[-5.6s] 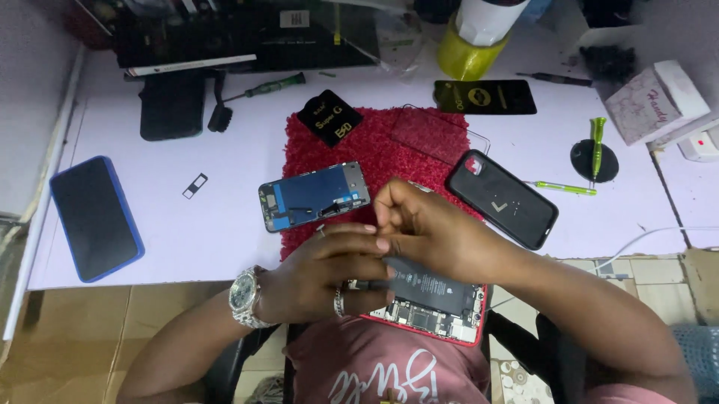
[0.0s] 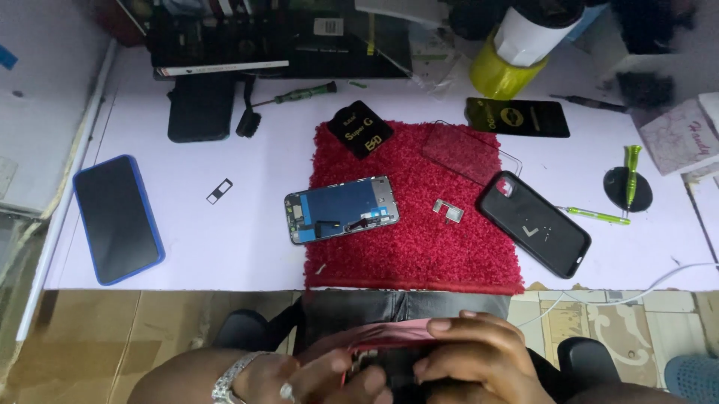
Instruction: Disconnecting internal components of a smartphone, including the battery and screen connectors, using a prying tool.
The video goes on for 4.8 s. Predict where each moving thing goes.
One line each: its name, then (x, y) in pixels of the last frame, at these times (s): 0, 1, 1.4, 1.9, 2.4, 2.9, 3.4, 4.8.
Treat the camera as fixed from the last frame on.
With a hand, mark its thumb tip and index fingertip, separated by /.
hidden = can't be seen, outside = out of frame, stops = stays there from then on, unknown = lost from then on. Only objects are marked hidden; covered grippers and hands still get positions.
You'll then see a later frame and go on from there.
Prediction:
opened red smartphone body with exposed battery: (395, 368) (401, 356) (382, 331) (387, 341) (395, 350) stops
left hand: (371, 379)/(385, 386) (371, 333)/(383, 330) (379, 344)/(363, 344) (374, 321)/(366, 328) (390, 326)/(377, 334) (385, 322)/(377, 332) (386, 321)/(381, 335) (389, 327)/(381, 337)
right hand: (430, 386)/outside (440, 349)/(429, 335) (463, 339)/(465, 338) (408, 337)/(407, 321) (402, 339)/(396, 333) (414, 348)/(396, 333) (413, 350)/(396, 335) (406, 344)/(399, 337)

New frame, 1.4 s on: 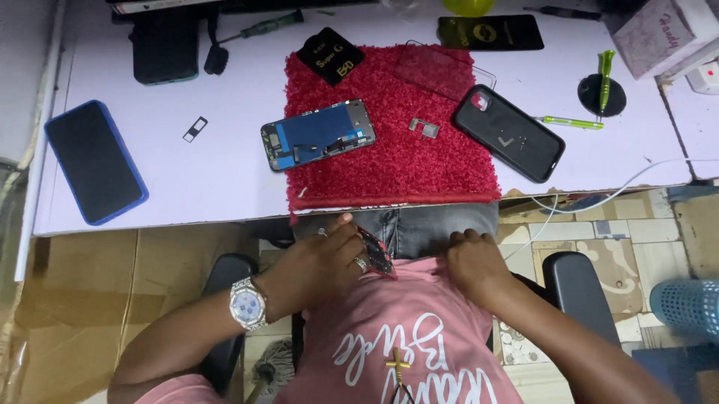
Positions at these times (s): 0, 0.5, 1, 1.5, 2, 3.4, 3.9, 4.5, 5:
opened red smartphone body with exposed battery: (368, 249) (376, 264) (384, 270) stops
left hand: (366, 259)/(351, 264) (361, 246)/(355, 255) (377, 249)/(366, 259) (372, 245)/(366, 257) (372, 242)/(369, 258) (376, 248)/(370, 260) (377, 248)/(369, 263) stops
right hand: (450, 261)/(453, 262) (397, 260)/(394, 245) (391, 262)/(385, 257) (403, 270)/(384, 257) (402, 271)/(385, 258) (395, 267)/(387, 261) stops

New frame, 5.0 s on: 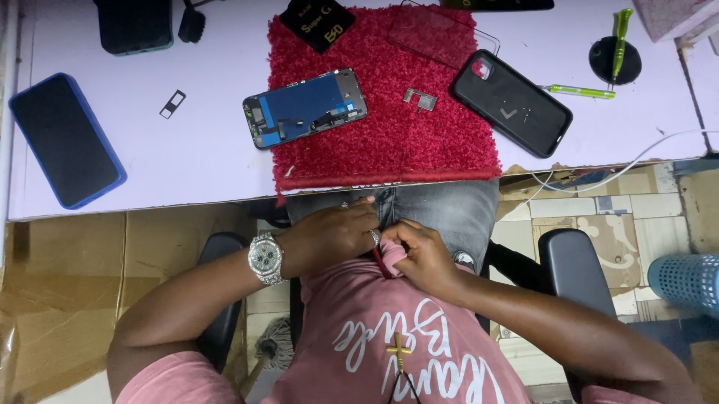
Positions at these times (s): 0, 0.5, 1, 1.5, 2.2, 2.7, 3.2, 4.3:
opened red smartphone body with exposed battery: (377, 254) (378, 253) (378, 254) (376, 252) (392, 201) (396, 126) (389, 130) (392, 145)
left hand: (370, 232)/(364, 247) (371, 232)/(362, 246) (372, 235)/(364, 247) (371, 234)/(356, 244) (354, 206)/(361, 188) (357, 141)/(362, 126) (360, 152)/(361, 136) (355, 162)/(366, 146)
right hand: (385, 245)/(384, 243) (386, 246)/(383, 243) (382, 250)/(384, 243) (391, 249)/(380, 239) (493, 238)/(484, 189) (413, 185)/(391, 91) (413, 172)/(382, 110) (421, 179)/(398, 153)

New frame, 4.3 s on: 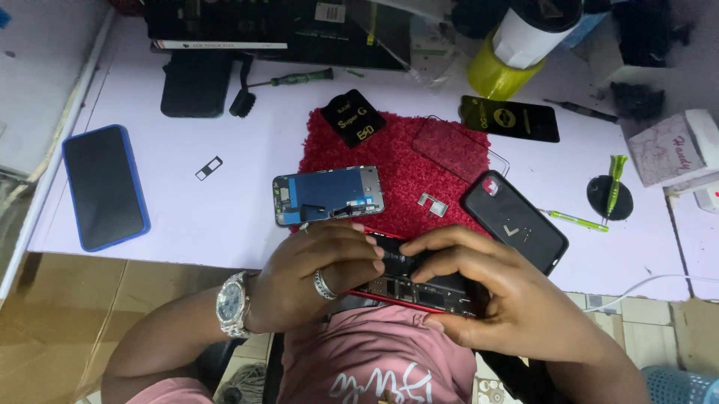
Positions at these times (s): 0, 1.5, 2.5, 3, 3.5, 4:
opened red smartphone body with exposed battery: (407, 273) (401, 271) (394, 270) (391, 277) stops
left hand: (370, 277)/(383, 268) (370, 282)/(375, 271) (360, 289)/(366, 279) (361, 293)/(366, 284) (361, 301)/(364, 291) (347, 289)/(361, 275)
right hand: (430, 316)/(411, 282) (409, 321)/(401, 286) (393, 326)/(391, 295) (397, 337)/(397, 306) (395, 337)/(392, 309) (394, 330)/(389, 302)

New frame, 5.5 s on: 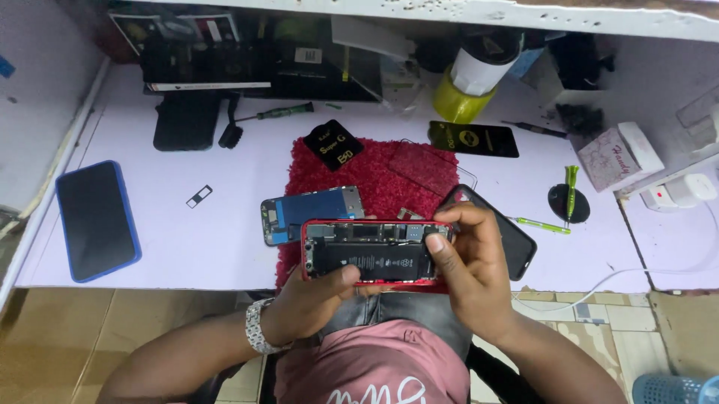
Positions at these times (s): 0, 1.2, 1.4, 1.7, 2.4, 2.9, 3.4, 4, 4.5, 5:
opened red smartphone body with exposed battery: (377, 252) (369, 260) (371, 262) (373, 267) (373, 267) (367, 260) (368, 264) (366, 270) stops
left hand: (356, 270)/(376, 229) (361, 273)/(377, 245) (365, 276)/(383, 249) (362, 285)/(372, 247) (358, 294)/(363, 252) (361, 282)/(375, 256) (356, 286)/(363, 252) (352, 296)/(357, 257) stops
right hand: (437, 238)/(443, 217) (400, 273)/(393, 250) (403, 273)/(394, 252) (404, 272)/(396, 257) (399, 286)/(390, 261) (398, 285)/(388, 254) (391, 293)/(387, 256) (383, 302)/(386, 265) (384, 302)/(387, 265) (384, 290)/(382, 261)

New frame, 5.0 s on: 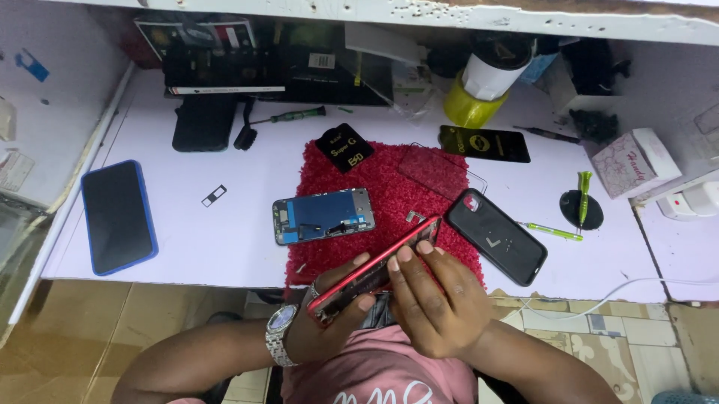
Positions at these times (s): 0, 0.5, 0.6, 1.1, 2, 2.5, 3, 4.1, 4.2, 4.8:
opened red smartphone body with exposed battery: (376, 273) (380, 259) (377, 259) (377, 254) (355, 245) (353, 253) (359, 259) (360, 262) (360, 262) (354, 257)
left hand: (361, 302)/(362, 259) (369, 288)/(379, 264) (367, 290)/(375, 264) (358, 285)/(362, 261) (372, 271)/(332, 224) (367, 273)/(335, 233) (371, 277)/(342, 242) (370, 278)/(351, 254) (369, 278)/(348, 252) (368, 275)/(340, 230)
right hand: (393, 292)/(391, 263) (394, 269)/(397, 249) (390, 275)/(395, 248) (402, 268)/(395, 242) (373, 279)/(378, 264) (381, 276)/(375, 274) (380, 275)/(396, 288) (381, 278)/(396, 290) (381, 278)/(396, 290) (381, 279)/(385, 283)

